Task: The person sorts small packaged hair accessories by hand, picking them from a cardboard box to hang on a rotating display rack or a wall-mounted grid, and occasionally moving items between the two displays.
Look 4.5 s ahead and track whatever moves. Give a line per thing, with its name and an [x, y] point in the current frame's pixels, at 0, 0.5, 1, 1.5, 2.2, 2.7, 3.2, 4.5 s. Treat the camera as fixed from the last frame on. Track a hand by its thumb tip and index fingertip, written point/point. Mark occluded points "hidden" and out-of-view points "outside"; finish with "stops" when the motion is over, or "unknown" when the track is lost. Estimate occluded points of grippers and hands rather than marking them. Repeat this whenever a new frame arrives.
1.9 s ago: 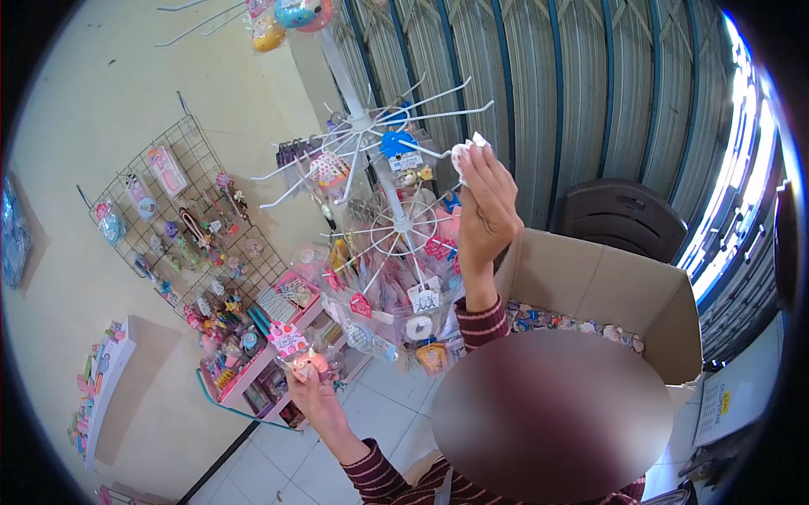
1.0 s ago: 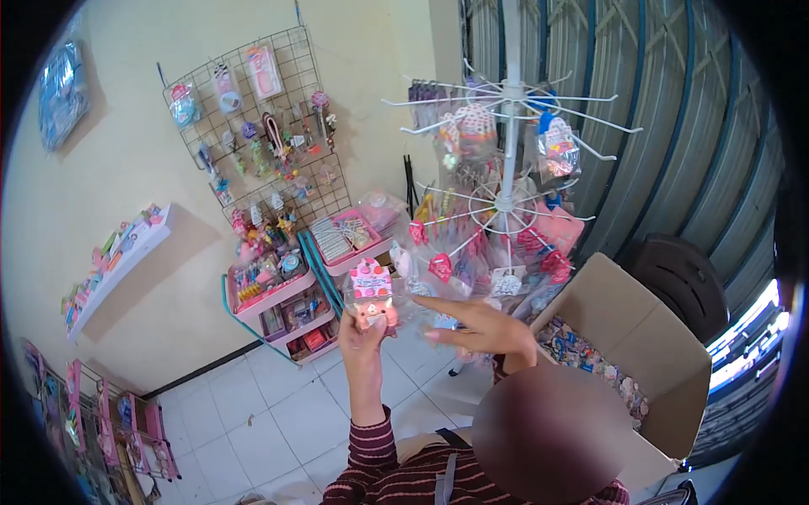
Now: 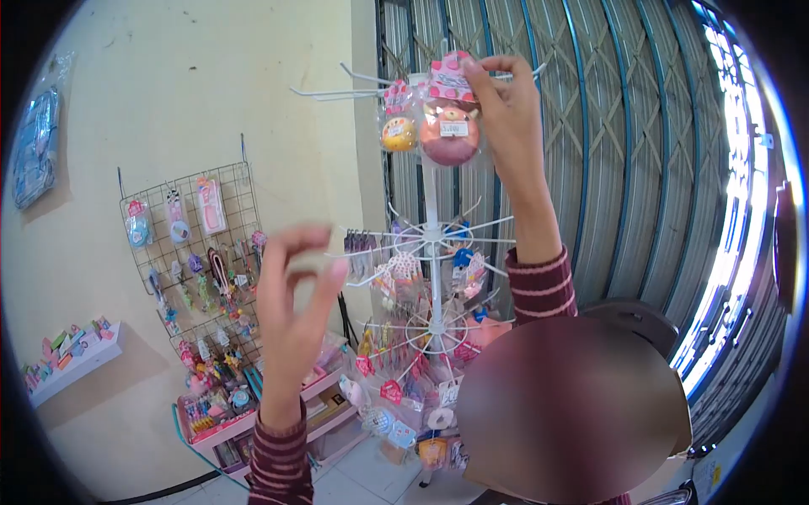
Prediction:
blue-card packet of pale accessories: hidden hidden hidden hidden [530, 421] [537, 392] [562, 318] [210, 456]
small white-card hair accessory: hidden hidden hidden hidden hidden [588, 372] [606, 333] [241, 372]
left hand: [338, 264]/[321, 236] [436, 81]/[430, 51] [554, 344]/[547, 331] [545, 398]/[541, 400] [531, 421]/[533, 427] [544, 395]/[539, 390] [573, 338]/[562, 328] [197, 454]/[206, 442]
right hand: [470, 68]/[482, 69] [449, 69]/[456, 68] [618, 326]/[608, 314] [580, 396]/[575, 395] [553, 419]/[552, 411] [593, 376]/[590, 372] [608, 339]/[605, 330] [243, 374]/[243, 368]

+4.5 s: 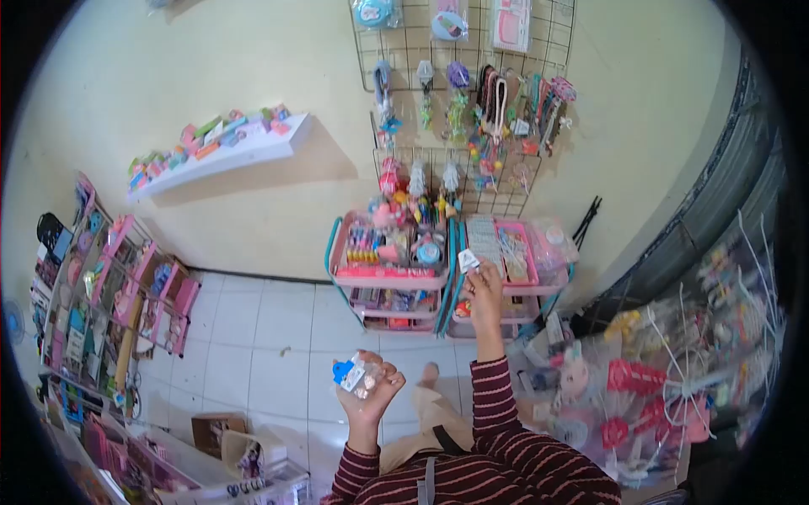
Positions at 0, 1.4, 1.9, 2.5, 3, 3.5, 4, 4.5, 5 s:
blue-card packet of pale accessories: [354, 375] [380, 178] [427, 222] [510, 456] outside hidden hidden hidden hidden
small white-card hair accessory: [469, 264] [453, 192] hidden hidden hidden hidden hidden hidden hidden
left hand: [336, 362]/[360, 354] [363, 157]/[396, 167] [419, 190]/[451, 216] [507, 380]/[540, 382] outside/[658, 469] [686, 474]/[726, 414] unknown
right hand: [471, 270]/[475, 259] [456, 194]/[464, 194] [445, 214]/[454, 208] [509, 468]/[514, 465] outside unknown

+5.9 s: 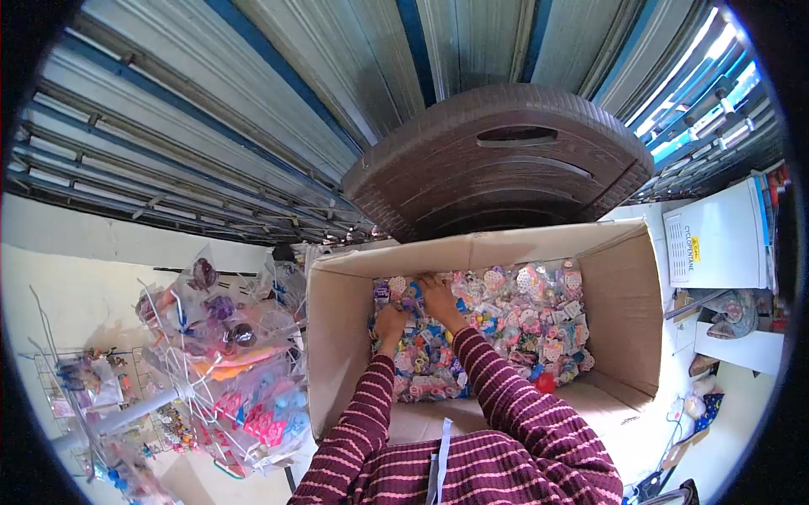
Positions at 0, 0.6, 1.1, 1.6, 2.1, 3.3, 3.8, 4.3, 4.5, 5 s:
white rotating display rack: [82, 438] [82, 438] [82, 438] [86, 436] [96, 465] [86, 437] stops
blue-card packet of colorful accessories: hidden [401, 268] outside outside outside outside outside outside [135, 492] [135, 492]
blue-card packet of purple accessories: hidden [375, 310] outside outside outside outside outside outside outside outside
left hand: [409, 312]/[399, 307] [374, 297]/[379, 298] outside outside outside outside outside outside outside outside
right hand: [425, 294]/[418, 281] [406, 278]/[404, 276] outside unknown

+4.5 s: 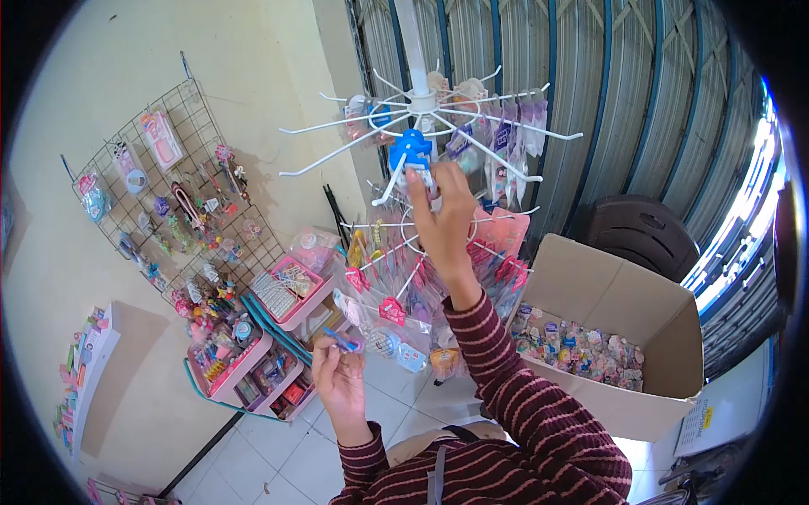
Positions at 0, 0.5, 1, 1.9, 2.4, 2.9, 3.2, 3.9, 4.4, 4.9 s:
blue-card packet of purple accessories: [343, 341] [389, 303] [384, 235] [389, 194] stops
long purple-card hair clip packet: hidden hidden hidden hidden hidden [548, 330] [550, 331] [606, 258] [605, 209] [582, 179]
small purple-card accessory packet: hidden hidden hidden hidden hidden [519, 316] [530, 327] [577, 283] [511, 301] [493, 319]
left hand: [331, 353]/[329, 337] [371, 338]/[365, 300] [367, 350]/[352, 309] [541, 298]/[540, 292] [563, 295]/[557, 293] [520, 328]/[513, 311] [531, 331]/[523, 326] [579, 291]/[574, 284] [525, 307]/[509, 296] [494, 319]/[480, 311]
right hand: [411, 182]/[425, 177] [379, 308]/[382, 287] [370, 232]/[401, 201] [597, 300]/[598, 279] [580, 296]/[579, 299] [549, 338]/[550, 332] [553, 333]/[555, 331] [608, 254]/[602, 252] [608, 201]/[592, 198] [581, 159]/[565, 160]

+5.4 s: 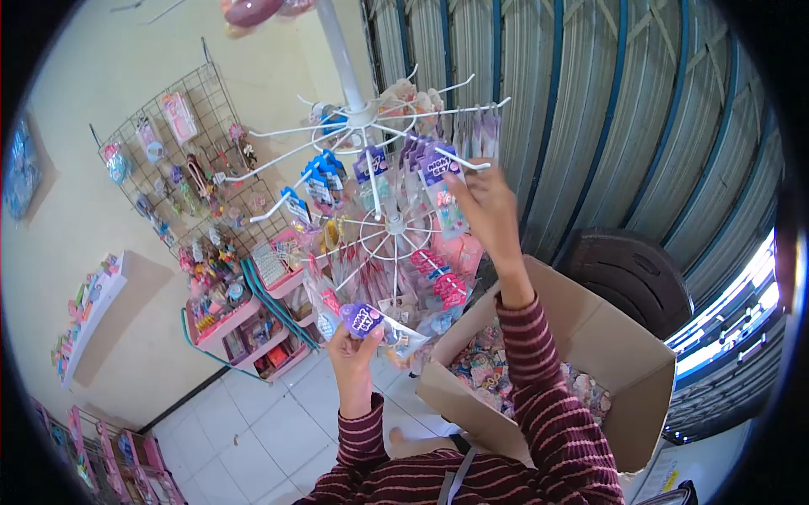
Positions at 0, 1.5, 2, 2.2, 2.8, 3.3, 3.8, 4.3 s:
white rotating display rack: [360, 117] [344, 119] [339, 120] [354, 117] [354, 120] [343, 124] [345, 125] [361, 120]
small purple-card accessory packet: [375, 327] [563, 274] [343, 381] [250, 297] [491, 221] [325, 306] [411, 263] [474, 217]
left hand: [378, 330]/[370, 318] [319, 328]/[324, 316] [300, 338]/[302, 326] [301, 339]/[304, 328] [288, 344]/[289, 336] [273, 359]/[272, 349] [231, 369]/[235, 362] [237, 361]/[241, 356]
right hand: [451, 180]/[462, 173] [597, 258]/[575, 216] [370, 377]/[377, 360] [302, 296]/[309, 283] [522, 211]/[506, 181] [365, 298]/[390, 295] [436, 253]/[457, 253] [500, 199]/[494, 201]

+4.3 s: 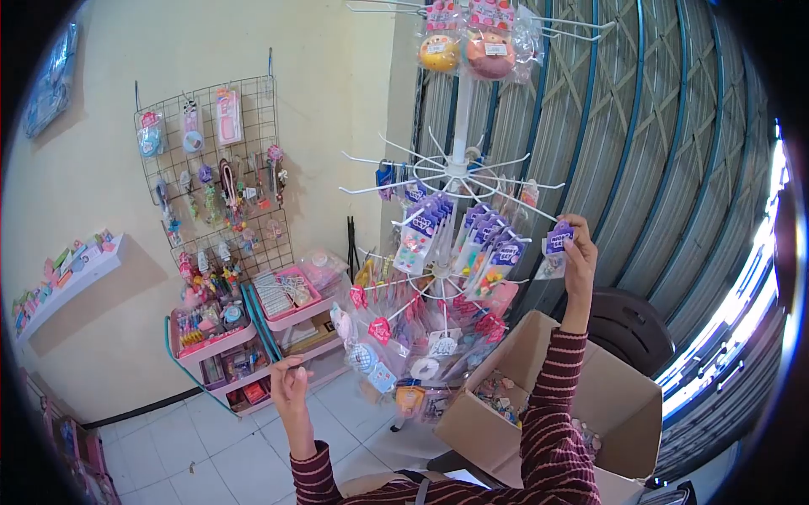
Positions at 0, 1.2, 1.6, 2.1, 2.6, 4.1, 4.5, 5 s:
small purple-card accessory packet: [556, 249] [406, 332] [504, 270] [471, 223] stops
heart-print packet of beads: hidden hidden hidden hidden hidden [511, 391] [556, 348] [559, 321]
small card with teal charm: hidden hidden hidden hidden hidden [516, 399] [563, 367] [602, 313]
left hand: [296, 370]/[299, 366] [385, 297]/[371, 253] [409, 223]/[417, 211] [401, 214]/[407, 202] [547, 348]/[543, 336] [509, 389]/[505, 385] [552, 342]/[547, 342] [544, 324]/[538, 320]
right hand: [568, 240]/[560, 242] [420, 333]/[424, 329] [519, 264]/[512, 278] [480, 221]/[482, 232] [584, 328]/[577, 327] [519, 400]/[522, 398] [568, 366]/[569, 366] [614, 300]/[613, 301]

